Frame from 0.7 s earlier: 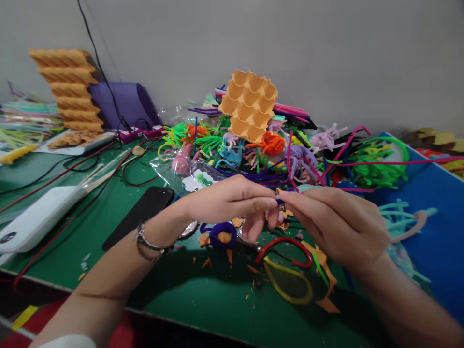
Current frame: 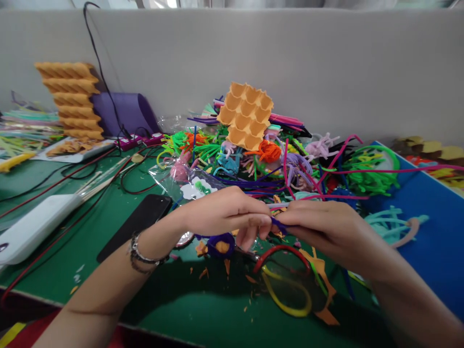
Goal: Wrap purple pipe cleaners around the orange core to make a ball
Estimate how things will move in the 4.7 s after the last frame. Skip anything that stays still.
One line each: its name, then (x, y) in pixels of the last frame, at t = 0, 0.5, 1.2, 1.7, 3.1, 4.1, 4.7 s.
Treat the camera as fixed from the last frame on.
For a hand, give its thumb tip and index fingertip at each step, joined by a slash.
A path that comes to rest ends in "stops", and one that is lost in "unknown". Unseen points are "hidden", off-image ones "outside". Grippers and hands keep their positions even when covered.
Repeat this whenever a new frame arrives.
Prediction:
purple pipe cleaner ball with orange core: (221, 246) (222, 247) (225, 254) (225, 250) (226, 255) (224, 253) (222, 248)
long purple pipe cleaner strand: (278, 225) (279, 223) (286, 213) (278, 210) (299, 218) (283, 215) (269, 217)
left hand: (270, 221)/(259, 245) (273, 218)/(257, 244) (271, 219)/(256, 235) (273, 210)/(249, 227) (281, 229)/(259, 254) (277, 223)/(263, 251) (261, 213)/(265, 218)
right hand: (286, 227)/(273, 231) (286, 222)/(277, 224) (287, 213)/(295, 230) (287, 210)/(280, 214) (299, 218)/(292, 219) (290, 220)/(278, 217) (295, 223)/(277, 220)

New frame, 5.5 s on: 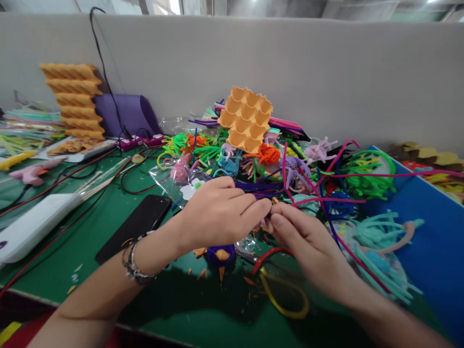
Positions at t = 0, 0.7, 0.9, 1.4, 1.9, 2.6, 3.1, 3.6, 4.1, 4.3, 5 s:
long purple pipe cleaner strand: (326, 213) (267, 213) (263, 210) (280, 217) (262, 209) (276, 211) (266, 218) (290, 232) (272, 224) (278, 227) (270, 226)
left hand: (267, 205)/(259, 209) (254, 211)/(260, 226) (252, 211)/(256, 230) (262, 211)/(271, 217) (254, 209)/(262, 209) (269, 207)/(266, 213) (278, 211)/(274, 220) (267, 234)/(257, 234) (275, 222)/(254, 226) (269, 219)/(254, 233) (267, 224)/(262, 228)
right hand: (270, 213)/(270, 235) (283, 220)/(271, 217) (281, 221)/(269, 218) (285, 207)/(283, 225) (284, 223)/(271, 217) (279, 210)/(271, 217) (287, 217)/(277, 219) (284, 237)/(267, 231) (281, 223)/(277, 234) (278, 219)/(291, 245) (288, 233)/(278, 229)

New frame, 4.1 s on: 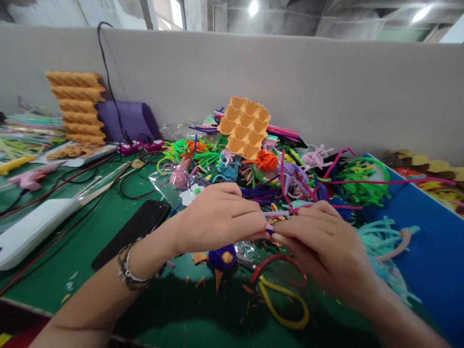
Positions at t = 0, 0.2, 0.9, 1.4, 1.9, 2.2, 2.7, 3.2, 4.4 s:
purple pipe cleaner ball with orange core: (223, 257) (222, 268) (219, 260) (219, 275) (219, 260) (217, 259) (214, 259) (208, 256) (202, 261)
long purple pipe cleaner strand: (270, 231) (276, 234) (268, 233) (278, 226) (270, 231) (273, 227) (272, 217) (269, 219) (272, 222)
left hand: (273, 230)/(252, 233) (267, 226)/(253, 240) (265, 231)/(260, 235) (268, 226)/(256, 229) (270, 237)/(258, 244) (269, 224)/(261, 228) (267, 216)/(261, 229) (260, 221)/(250, 234) (233, 201)/(250, 182)
right hand: (278, 230)/(275, 241) (276, 226)/(288, 252) (286, 240)/(276, 236) (279, 218)/(293, 244) (287, 234)/(271, 225) (289, 230)/(273, 228) (292, 230)/(274, 221) (305, 233)/(282, 225) (297, 218)/(301, 236)

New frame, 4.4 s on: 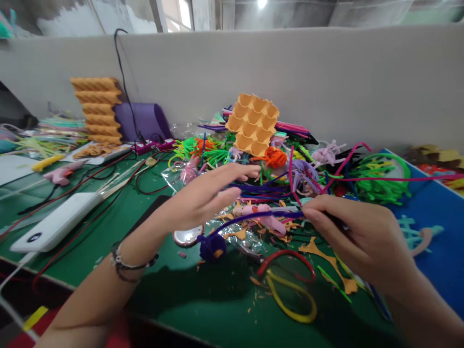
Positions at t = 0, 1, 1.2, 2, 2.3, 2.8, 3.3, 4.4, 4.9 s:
purple pipe cleaner ball with orange core: (212, 247) (213, 241) (220, 257) (255, 296) (249, 302) (227, 297) (228, 228) (250, 254) (227, 215)
long purple pipe cleaner strand: (279, 214) (295, 183) (299, 185) (288, 238) (270, 245) (300, 182) (290, 164) (298, 197) (286, 162)
left hand: (241, 192)/(258, 176) (221, 254)/(226, 214) (225, 265)/(239, 213) (278, 304)/(287, 237) (263, 301)/(282, 248) (229, 285)/(263, 248) (233, 222)/(241, 197) (258, 260)/(278, 232) (227, 195)/(242, 203)
right hand: (304, 210)/(308, 227) (344, 169)/(347, 190) (349, 170)/(349, 189) (272, 238)/(261, 236) (280, 239)/(269, 235) (331, 202)/(325, 214) (301, 250)/(296, 258) (303, 192)/(305, 212) (298, 230)/(294, 242)

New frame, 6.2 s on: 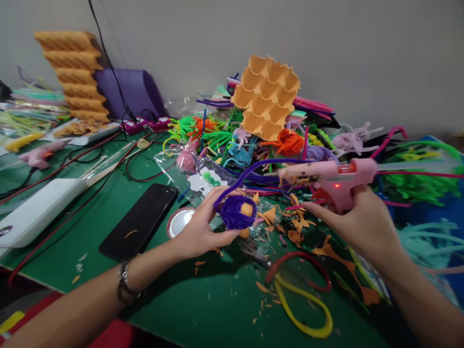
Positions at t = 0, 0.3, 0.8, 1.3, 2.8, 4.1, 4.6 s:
purple pipe cleaner ball with orange core: (237, 212) (237, 215) (238, 218) (236, 218) (218, 199) (229, 191) (275, 214)
long purple pipe cleaner strand: (279, 160) (291, 162) (292, 162) (292, 164) (290, 147) (340, 101) outside
pink hot glue gun: (335, 180) (337, 196) (322, 204) (321, 203) (278, 203) (315, 240) (315, 240)
left hand: (241, 230)/(242, 195) (242, 229)/(238, 199) (244, 237)/(237, 202) (245, 238)/(237, 204) (228, 216)/(215, 187) (233, 210)/(242, 146) (267, 232)/(277, 194)
right hand: (302, 199)/(329, 201) (305, 209)/(336, 229) (306, 219)/(327, 237) (309, 218)/(336, 241) (279, 212)/(273, 206) outside/(419, 207) (336, 274)/(310, 233)

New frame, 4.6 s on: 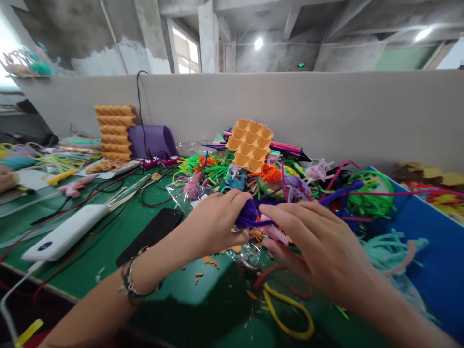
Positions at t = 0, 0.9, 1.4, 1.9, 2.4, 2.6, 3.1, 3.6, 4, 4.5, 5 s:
purple pipe cleaner ball with orange core: (246, 213) (242, 219) (245, 225) (251, 233) (266, 205) (263, 199) (256, 198) (255, 191) (263, 193) (266, 199) (264, 208)
long purple pipe cleaner strand: (330, 198) (261, 219) (271, 219) (285, 215) (301, 203) (291, 199) (278, 193) (320, 213) (324, 224) (333, 250) hidden
left hand: (247, 230)/(252, 205) (248, 231)/(252, 209) (247, 240)/(255, 220) (252, 252)/(260, 225) (275, 233)/(270, 193) (273, 226)/(269, 188) (266, 223)/(256, 185) (267, 206)/(256, 179) (266, 203)/(261, 183) (269, 215)/(267, 194) (265, 231)/(280, 187)
right hand: (266, 230)/(257, 214) (266, 215)/(268, 222) (263, 219)/(270, 224) (267, 220)/(272, 226) (291, 204)/(291, 208) (297, 202)/(288, 202) (285, 201)/(275, 202) (267, 208)/(273, 188) (261, 208)/(270, 183) (269, 212)/(267, 183) (269, 222)/(265, 185)

